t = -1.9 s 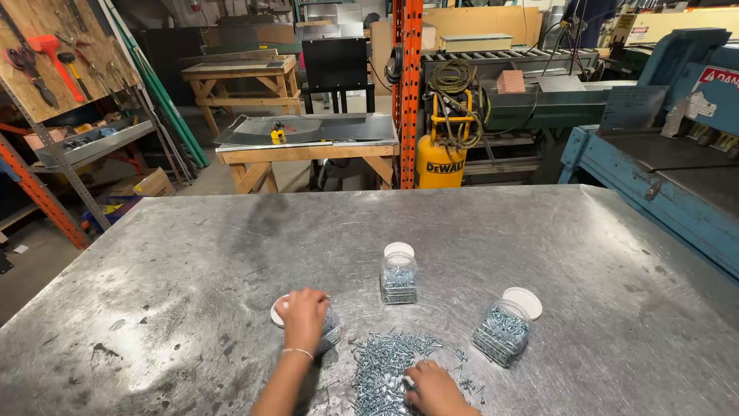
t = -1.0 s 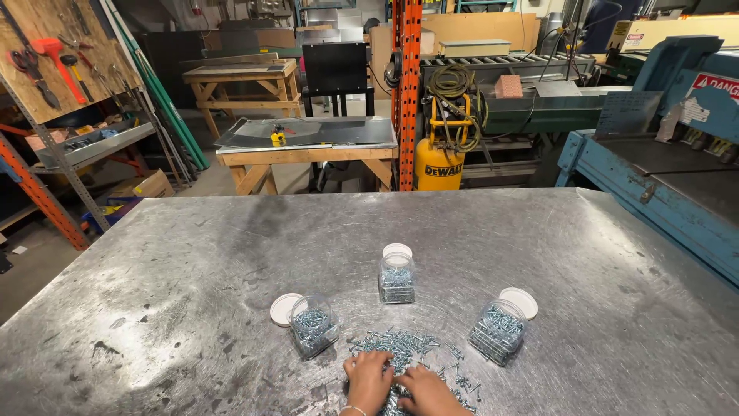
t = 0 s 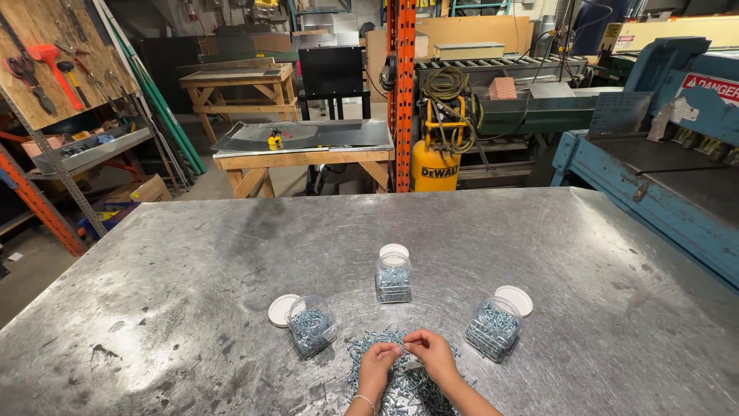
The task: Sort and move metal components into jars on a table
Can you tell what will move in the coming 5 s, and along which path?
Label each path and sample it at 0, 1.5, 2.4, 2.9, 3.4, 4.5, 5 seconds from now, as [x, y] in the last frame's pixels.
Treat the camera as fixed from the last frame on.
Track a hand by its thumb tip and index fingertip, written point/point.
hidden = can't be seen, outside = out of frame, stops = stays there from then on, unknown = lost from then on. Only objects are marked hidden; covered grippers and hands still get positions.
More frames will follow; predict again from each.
small silver screw: [403, 348] [448, 260] [416, 283] hidden hidden hidden hidden
small silver screw: hidden hidden hidden hidden hidden [411, 323] [431, 279]
left hand: [401, 349]/[399, 346] [401, 338]/[400, 332] [415, 282]/[419, 279] [392, 274]/[394, 259] [393, 342]/[395, 332] [411, 324]/[410, 319] [411, 328]/[397, 313]
right hand: [403, 345]/[403, 341] [449, 266]/[450, 266] [417, 305]/[417, 297] unknown

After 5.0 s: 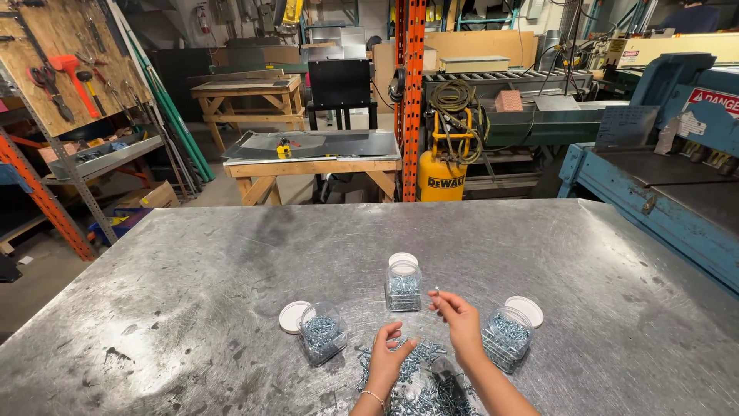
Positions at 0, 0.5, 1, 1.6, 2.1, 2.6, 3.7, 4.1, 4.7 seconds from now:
small silver screw: [436, 291] [438, 282] [447, 280] [408, 323] hidden hidden hidden hidden hidden
left hand: [416, 340]/[402, 325] [413, 349]/[406, 336] [418, 344]/[411, 332] [408, 321]/[412, 319] [318, 306]/[314, 294] [348, 327]/[345, 309] [412, 361]/[410, 348] [415, 367]/[413, 356] [421, 349]/[418, 339]
right hand: [435, 300]/[429, 295] [446, 285]/[442, 282] [442, 287]/[437, 282] [405, 330]/[401, 330] [421, 385]/[421, 362] [425, 388]/[422, 384] [434, 283]/[434, 277] [444, 279]/[443, 274] [441, 276]/[442, 270]

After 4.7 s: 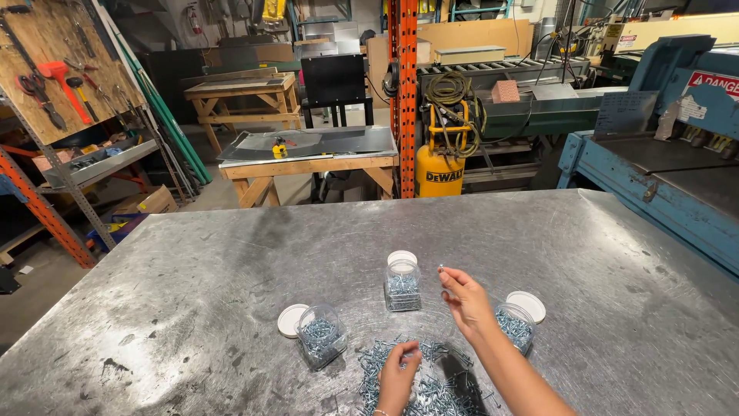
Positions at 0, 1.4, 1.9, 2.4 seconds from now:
left hand: [422, 352]/[419, 342] [403, 345]/[377, 322] unknown

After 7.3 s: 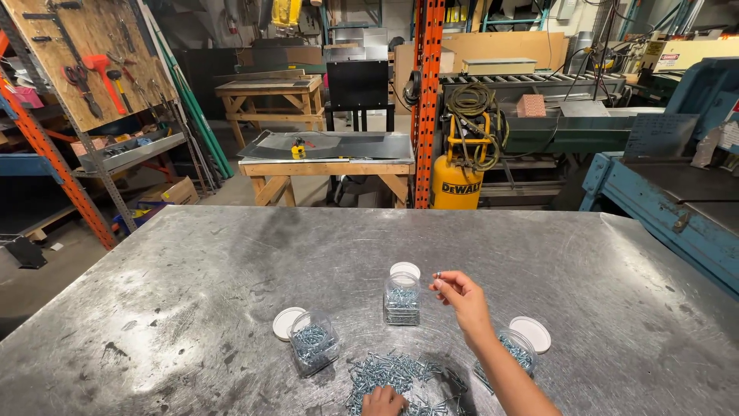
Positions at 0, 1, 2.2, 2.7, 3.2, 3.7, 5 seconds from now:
small silver screw: hidden hidden [410, 353] [417, 339] [429, 263] [443, 271] [360, 338]
left hand: [418, 415]/[407, 407] outside/[398, 412] [403, 357]/[407, 356] [414, 345]/[421, 342] [410, 402]/[406, 405] [404, 413]/[404, 406] [408, 415]/[404, 406]
right hand: [437, 283]/[434, 277] [448, 278]/[445, 275] [411, 355]/[407, 343] [418, 344]/[413, 339] [431, 270]/[428, 264] [451, 275]/[446, 270] [363, 341]/[358, 335]

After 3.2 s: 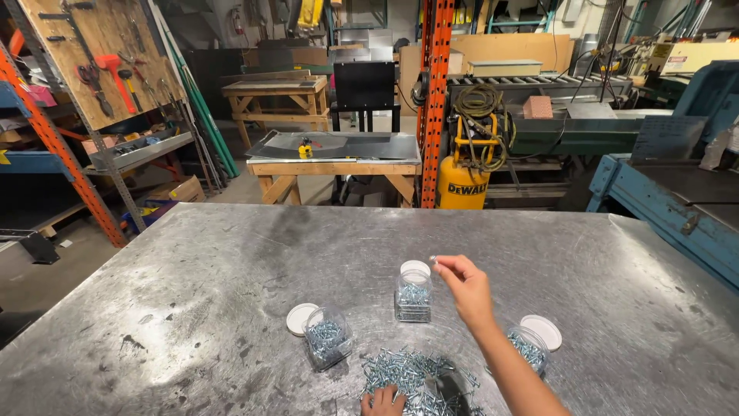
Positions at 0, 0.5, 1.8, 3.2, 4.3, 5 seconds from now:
small silver screw: [434, 260] [447, 268] [365, 334] hidden hidden hidden
small silver screw: hidden hidden hidden [447, 300] [456, 292] [417, 349]
left hand: [413, 399]/[409, 401] [407, 409]/[407, 402] [411, 412]/[408, 402] outside/[407, 386] outside/[406, 381] [420, 350]/[421, 343]
right hand: [436, 267]/[433, 261] [455, 272]/[451, 267] [368, 336]/[363, 331] [446, 308]/[443, 303] [455, 301]/[450, 294] [415, 352]/[414, 356]

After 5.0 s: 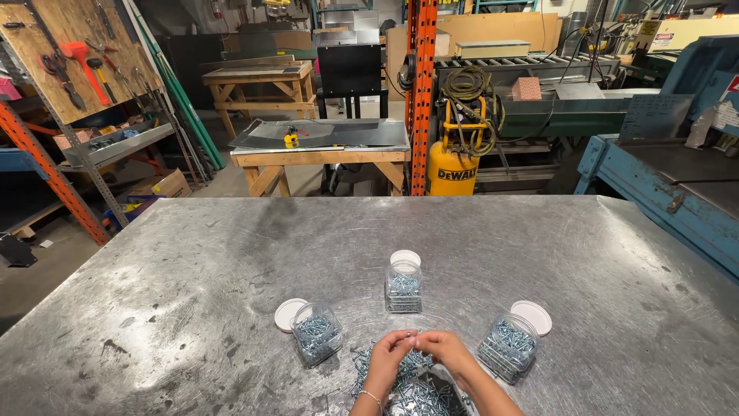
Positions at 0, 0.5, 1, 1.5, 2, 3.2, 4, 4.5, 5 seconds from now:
small silver screw: hidden hidden hidden [410, 368] [413, 344] [443, 295] [449, 290] [463, 293] hidden
left hand: [416, 340]/[417, 333] [319, 318]/[311, 307] [403, 382]/[400, 365] [399, 362]/[414, 364] [407, 352]/[418, 348] [413, 387]/[417, 385] [416, 384]/[421, 387] [411, 376]/[417, 379] [408, 356]/[415, 362]
right hand: [412, 342]/[411, 346] [411, 405]/[409, 373] [417, 401]/[414, 386] [413, 369]/[409, 365] [414, 347]/[409, 342] [443, 301]/[441, 293] [451, 296]/[448, 291] [466, 301]/[463, 296] [533, 333]/[524, 330]

